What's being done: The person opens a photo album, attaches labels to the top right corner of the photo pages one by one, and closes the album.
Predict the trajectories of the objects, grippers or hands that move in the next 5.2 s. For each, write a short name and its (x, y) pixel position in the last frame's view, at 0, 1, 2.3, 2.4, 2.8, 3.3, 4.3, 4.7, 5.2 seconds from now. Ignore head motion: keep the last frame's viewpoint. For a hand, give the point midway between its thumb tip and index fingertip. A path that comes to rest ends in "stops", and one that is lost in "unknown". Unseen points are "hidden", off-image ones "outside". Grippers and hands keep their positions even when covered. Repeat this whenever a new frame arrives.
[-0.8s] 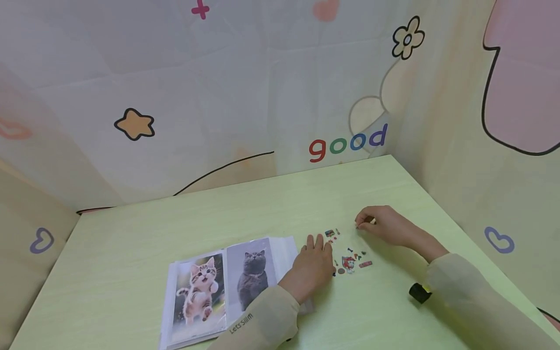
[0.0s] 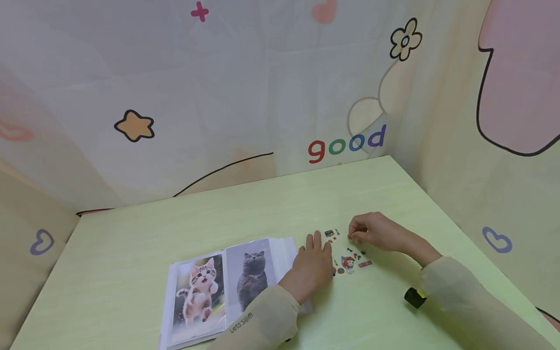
small red sticker: (350, 239) (350, 243) (323, 234) (318, 234) (301, 236) (267, 243) (214, 253) (214, 258) (213, 261)
left hand: (329, 249) (328, 249) (281, 255) (273, 257) (246, 266) (232, 272) (230, 278) (232, 279) (234, 282)
right hand: (349, 233) (350, 237) (324, 231) (320, 230) (304, 232) (274, 239) (222, 247) (219, 250) (219, 253)

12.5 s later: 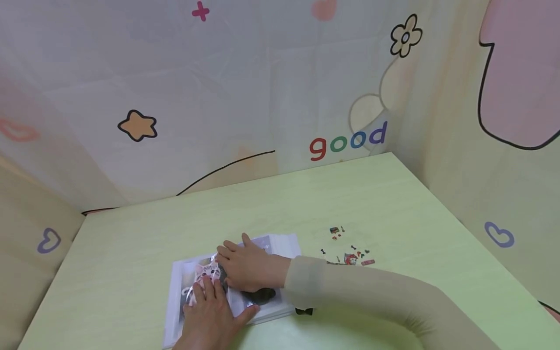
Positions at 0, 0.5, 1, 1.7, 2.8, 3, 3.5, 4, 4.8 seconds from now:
left hand: (241, 285) (242, 285) (241, 285) (240, 285) (249, 280) (253, 275) (267, 262) (283, 251) (315, 249)
right hand: (229, 263) (230, 263) (230, 262) (232, 256) (284, 230) (296, 229) (317, 228) (335, 232) (346, 247)

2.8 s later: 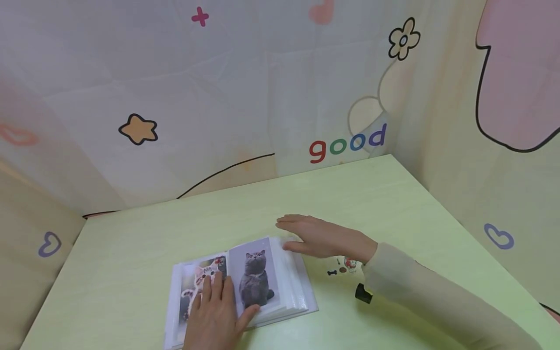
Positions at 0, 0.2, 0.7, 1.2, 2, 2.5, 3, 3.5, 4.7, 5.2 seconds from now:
left hand: (249, 282) (253, 277) (267, 264) (283, 253) (315, 252) (324, 250) (328, 251) (329, 257) (326, 261) (326, 260)
right hand: (283, 232) (295, 231) (317, 230) (334, 234) (345, 249) (347, 251) (347, 256) (347, 256) (350, 257) (353, 263)

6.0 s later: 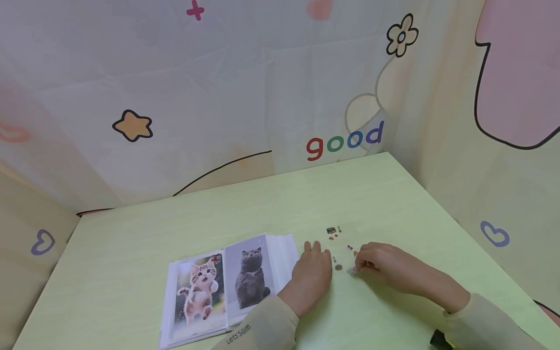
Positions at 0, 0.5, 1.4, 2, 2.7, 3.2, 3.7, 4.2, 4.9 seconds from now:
larger red and white cartoon sticker: (353, 270) (362, 265) (357, 269) (350, 257) (328, 250) (314, 249) (296, 247) (281, 244) (262, 246)
left hand: (322, 258) (321, 259) (325, 259) (309, 250) (272, 251) (260, 256) (262, 264) (267, 269) unknown
right hand: (358, 264) (361, 257) (354, 259) (352, 250) (328, 242) (312, 240) (297, 239) (282, 237) (264, 238)

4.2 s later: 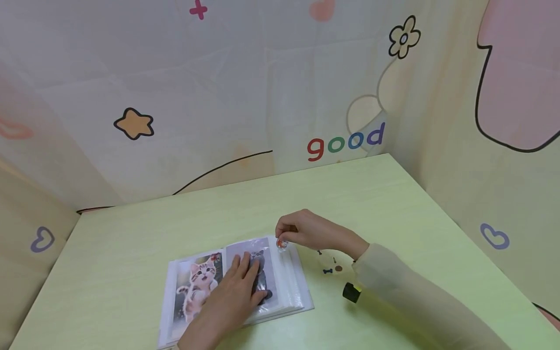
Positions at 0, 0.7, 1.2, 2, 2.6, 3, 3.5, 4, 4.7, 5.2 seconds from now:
larger red and white cartoon sticker: (282, 244) (263, 246) stops
right hand: (282, 237) (264, 238) (263, 239) (262, 241) (268, 240) (265, 256) (264, 260) (269, 251) (264, 255) (267, 247)

